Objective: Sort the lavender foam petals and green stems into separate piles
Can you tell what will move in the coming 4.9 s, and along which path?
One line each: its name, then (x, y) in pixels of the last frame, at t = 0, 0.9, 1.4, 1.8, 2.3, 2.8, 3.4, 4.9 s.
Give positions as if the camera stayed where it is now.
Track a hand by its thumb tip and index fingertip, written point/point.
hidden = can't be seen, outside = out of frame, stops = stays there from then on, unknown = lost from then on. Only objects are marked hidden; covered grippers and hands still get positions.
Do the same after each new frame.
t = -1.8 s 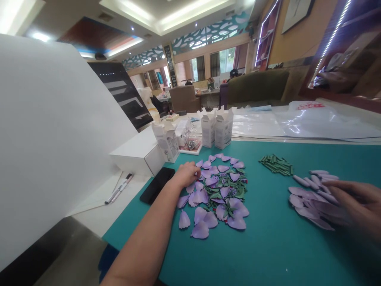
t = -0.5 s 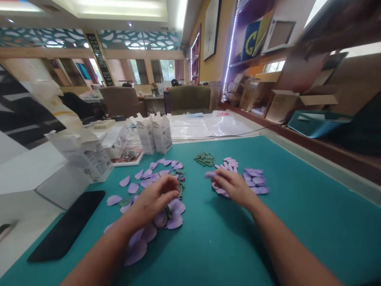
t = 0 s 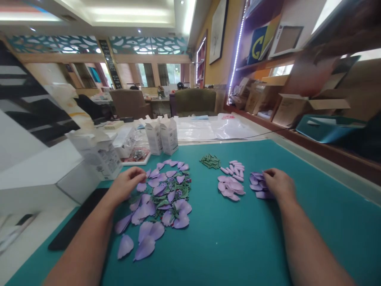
left hand: (149, 174)/(146, 177) (158, 194)/(164, 192) (159, 193)/(162, 194) (154, 189)/(155, 190) (155, 197)/(159, 194) (173, 219)/(177, 211) (151, 189)/(154, 190) (129, 194)/(138, 186)
right hand: (265, 174)/(264, 176) (226, 179)/(223, 179) (220, 184)/(217, 183) (218, 185)/(216, 185) (217, 186)/(216, 185) (211, 190)/(210, 192) (193, 214)/(189, 208) (176, 170)/(175, 171)

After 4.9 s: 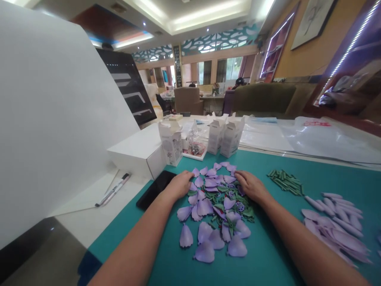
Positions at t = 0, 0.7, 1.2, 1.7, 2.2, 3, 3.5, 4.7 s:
mixed heap of lavender petals and green stems: (215, 203) (220, 201) (219, 198) (222, 202) (218, 199) (219, 195) (214, 199) (219, 198)
left hand: (189, 182)/(195, 177) (197, 266)/(198, 211) (200, 249)/(196, 191) (216, 259)/(220, 209) (223, 255)/(229, 231) (218, 235)/(223, 211) (193, 229)/(194, 188) (191, 226)/(183, 217)
right hand: (236, 174)/(232, 174) (222, 270)/(213, 226) (207, 229)/(205, 199) (259, 199)/(250, 194) (251, 207)/(238, 205) (232, 202)/(228, 198) (232, 191)/(226, 192) (253, 237)/(255, 242)

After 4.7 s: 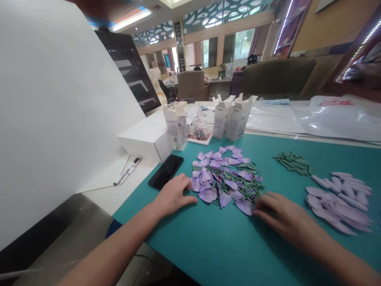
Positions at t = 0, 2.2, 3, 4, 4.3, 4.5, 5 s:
green stem sprig: hidden hidden hidden hidden (249, 173) (249, 164) (248, 172)
left hand: (197, 200)/(189, 193) (227, 172)/(230, 174) (227, 173)/(228, 176) (237, 184)/(238, 181) (252, 176)/(249, 176) (252, 162)/(249, 167) (252, 175)/(249, 173)
right hand: (254, 208)/(256, 213) (272, 145)/(275, 144) (307, 168)/(306, 162) (252, 172)/(248, 173) (256, 169)/(247, 168) (272, 162)/(266, 163) (263, 173)/(256, 175)

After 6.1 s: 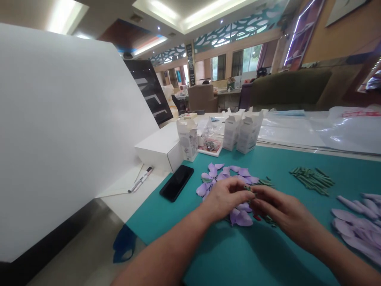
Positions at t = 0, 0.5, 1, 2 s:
black smartphone: (177, 182) (180, 181) (181, 182) (176, 191)
left hand: (252, 192)/(247, 190) (188, 185)/(178, 172) (185, 186)/(177, 171) (166, 193)/(173, 200)
right hand: (250, 200)/(245, 197) (249, 203)/(248, 205) (251, 203)/(248, 204) (253, 203)/(248, 198)

